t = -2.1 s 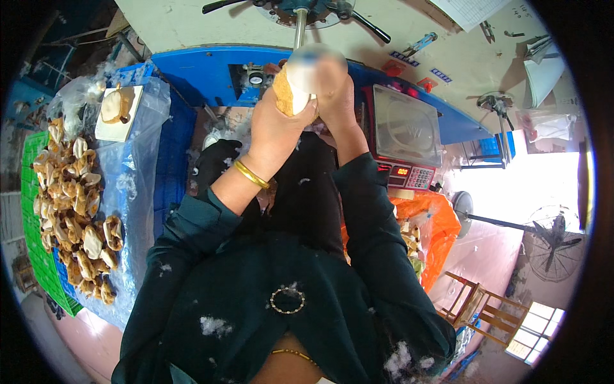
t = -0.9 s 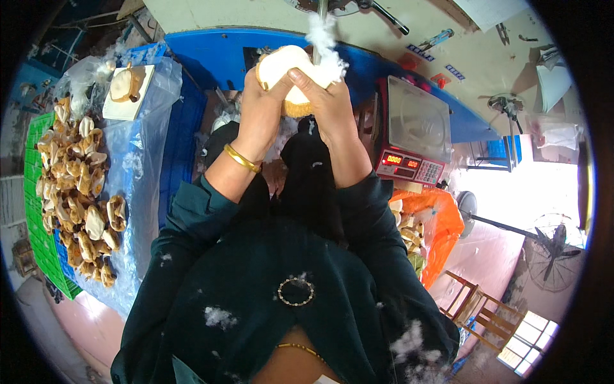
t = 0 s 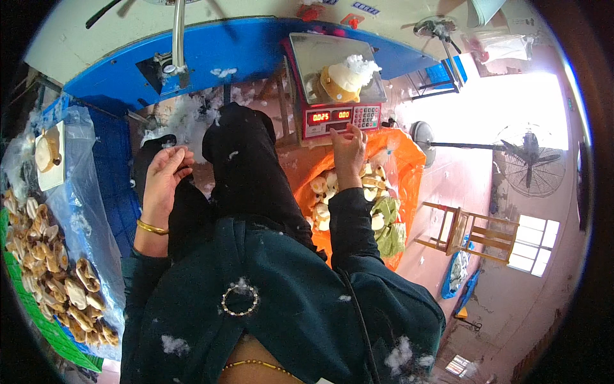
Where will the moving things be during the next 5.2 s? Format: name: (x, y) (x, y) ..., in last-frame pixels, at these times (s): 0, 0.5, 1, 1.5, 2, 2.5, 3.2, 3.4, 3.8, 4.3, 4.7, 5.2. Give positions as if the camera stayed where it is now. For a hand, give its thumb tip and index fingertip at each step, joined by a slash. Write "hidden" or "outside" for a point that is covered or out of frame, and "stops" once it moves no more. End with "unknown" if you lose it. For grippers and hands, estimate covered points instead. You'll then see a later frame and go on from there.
tan and white toast plush toy: (342, 83) (338, 76) (230, 116) (226, 119) (216, 139) (225, 134) (213, 85) (207, 69) (205, 99) (188, 109) (177, 56) (181, 81)
left hand: (178, 151)/(185, 149) (197, 157)/(200, 152) (210, 139)/(194, 116) (177, 143)/(169, 128) (199, 155)/(196, 134) (197, 154)/(192, 119) (219, 110)/(188, 92) (203, 84)/(181, 78) (194, 105)/(192, 89) (168, 100)/(176, 87) (166, 37)/(170, 42) (167, 73)/(166, 75)
right hand: (331, 132)/(349, 126) (331, 84)/(345, 68) (250, 104)/(229, 92) (239, 101)/(219, 95) (216, 135)/(209, 123) (233, 118)/(215, 114) (239, 80)/(205, 73) (220, 72)/(201, 62) (213, 96)/(216, 76) (187, 115)/(196, 91) (174, 48)/(171, 42) (182, 78)/(186, 61)

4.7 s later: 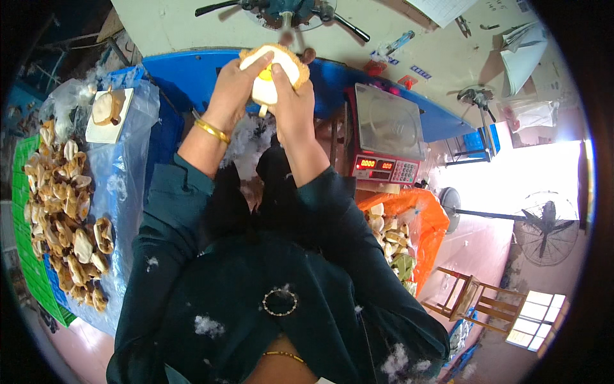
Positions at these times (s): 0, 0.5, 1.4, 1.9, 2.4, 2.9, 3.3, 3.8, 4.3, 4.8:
tan and white toast plush toy: (273, 75) (270, 97) hidden hidden hidden hidden hidden hidden hidden hidden
tan and white toast plush toy: (104, 235) (104, 235) (177, 171) (234, 170) (245, 176) (263, 171) (276, 88) (278, 53) (282, 88) (267, 68)
left hand: (269, 56)/(265, 61) (260, 86)/(254, 88) (169, 160)/(171, 160) (228, 164)/(236, 154) (242, 161)/(242, 159) (254, 163)/(257, 145) (261, 87)/(260, 75) (290, 64)/(270, 66) (302, 102)/(281, 88) (261, 55)/(263, 60)
right hand: (276, 68)/(271, 62) (275, 95)/(277, 82) (238, 177)/(227, 163) (262, 162)/(256, 151) (267, 167)/(262, 152) (270, 158)/(270, 147) (294, 79)/(289, 79) (295, 35)/(291, 42) (298, 71)/(296, 74) (275, 56)/(284, 58)

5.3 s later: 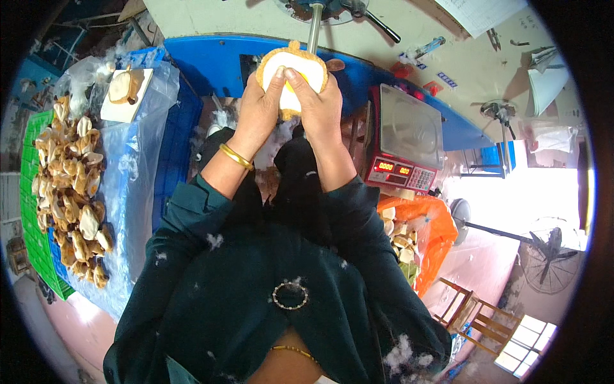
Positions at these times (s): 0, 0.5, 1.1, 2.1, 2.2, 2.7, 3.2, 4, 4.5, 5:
tan and white toast plush toy: (293, 80) (401, 133) (407, 139) hidden hidden hidden hidden hidden hidden hidden
tan and white toast plush toy: (88, 222) (88, 222) (88, 222) (87, 223) (82, 216) (227, 167) (262, 173) (315, 62) (309, 69) (290, 70)
left hand: (284, 72)/(285, 62) (250, 123)/(255, 128) (244, 143)/(248, 148) (97, 223)/(94, 228) (90, 218)/(89, 221) (220, 147)/(225, 141) (257, 149)/(261, 147) (291, 50)/(298, 59) (323, 85)/(300, 75) (280, 56)/(279, 62)
right hand: (289, 74)/(291, 62) (406, 126)/(408, 136) (429, 148)/(433, 164) (416, 183)/(425, 175) (403, 169)/(413, 159) (239, 153)/(225, 147) (282, 156)/(278, 148) (326, 47)/(318, 53) (325, 56)/(325, 53) (319, 60)/(319, 61)

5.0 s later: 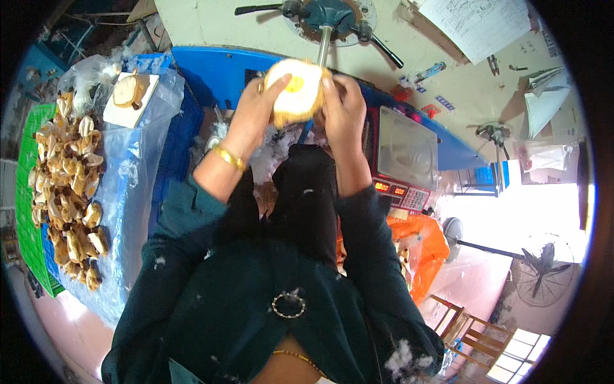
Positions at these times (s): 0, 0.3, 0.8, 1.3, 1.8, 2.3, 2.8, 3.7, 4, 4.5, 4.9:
tan and white toast plush toy: (296, 91) (297, 90) (297, 104) (336, 132) (398, 153) (400, 152) hidden hidden hidden hidden hidden
tan and white toast plush toy: (93, 214) (93, 214) (93, 214) (93, 214) (93, 214) (93, 214) (93, 212) (238, 165) (254, 175) (265, 172) (285, 170)
left hand: (287, 77)/(285, 81) (309, 87)/(300, 79) (307, 112)/(293, 90) (288, 169)/(289, 147) (268, 165)/(270, 162) (246, 174)/(247, 171) (105, 213)/(97, 215) (233, 138)/(240, 144) (253, 140)/(262, 150) (257, 157)/(258, 158) (278, 139)/(290, 144)
right hand: (324, 83)/(324, 84) (324, 76)/(328, 79) (302, 101)/(313, 94) (344, 135)/(345, 131) (406, 172)/(412, 183) (396, 145)/(415, 137) (418, 231)/(420, 231) (255, 172)/(259, 158) (262, 172)/(259, 159) (284, 156)/(283, 143) (305, 150)/(309, 151)

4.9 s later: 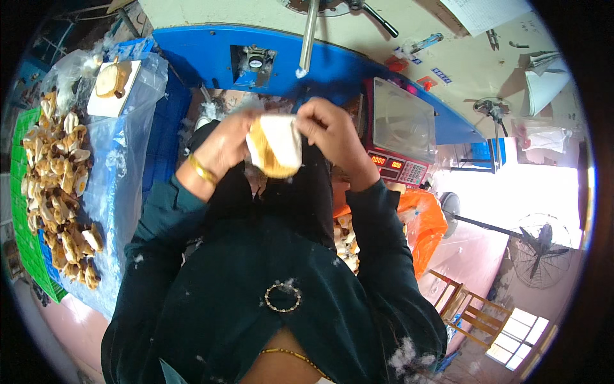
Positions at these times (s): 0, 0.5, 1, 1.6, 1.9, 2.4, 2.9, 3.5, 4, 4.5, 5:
tan and white toast plush toy: (275, 145) (295, 50) (307, 63) (282, 51) (284, 61) (291, 90) (409, 134) (410, 133) (369, 121) (307, 146) (309, 124)
left hand: (267, 113)/(280, 117) (299, 57)/(299, 61) (326, 85)/(308, 72) (293, 49)/(284, 48) (286, 60)/(271, 56) (282, 90)/(271, 79) (273, 137)/(278, 140) (273, 153)/(276, 152) (290, 150)/(287, 135) (302, 150)/(286, 112) (314, 92)/(305, 80)
right hand: (296, 123)/(301, 124) (308, 41)/(315, 47) (318, 50)/(320, 51) (302, 41)/(318, 48) (291, 49)/(302, 56) (282, 92)/(284, 83) (412, 132)/(422, 145) (395, 136)/(420, 127) (384, 127)/(367, 112) (318, 148)/(318, 113) (300, 118)/(321, 97)

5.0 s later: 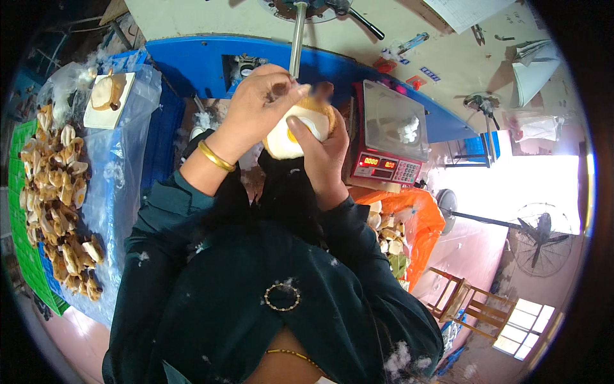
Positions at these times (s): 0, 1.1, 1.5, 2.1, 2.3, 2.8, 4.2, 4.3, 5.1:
tan and white toast plush toy: (298, 128) (337, 168) hidden hidden hidden hidden hidden hidden hidden
tan and white toast plush toy: (93, 250) (93, 250) (93, 250) (92, 236) (137, 176) (233, 176) (291, 57) (292, 46) (291, 83)
left hand: (304, 98)/(295, 86) (210, 114)/(218, 116) (180, 172)/(182, 172) (95, 236)/(94, 240) (130, 185)/(133, 179) (223, 171)/(221, 157) (293, 69)/(285, 66) (298, 59)/(279, 61) (300, 81)/(291, 72)
right hand: (291, 123)/(311, 103) (334, 176)/(339, 151) (424, 139)/(431, 138) (262, 148)/(256, 133) (238, 158)/(226, 141) (254, 163)/(248, 154) (310, 58)/(305, 71) (308, 47)/(304, 59) (312, 67)/(321, 67)

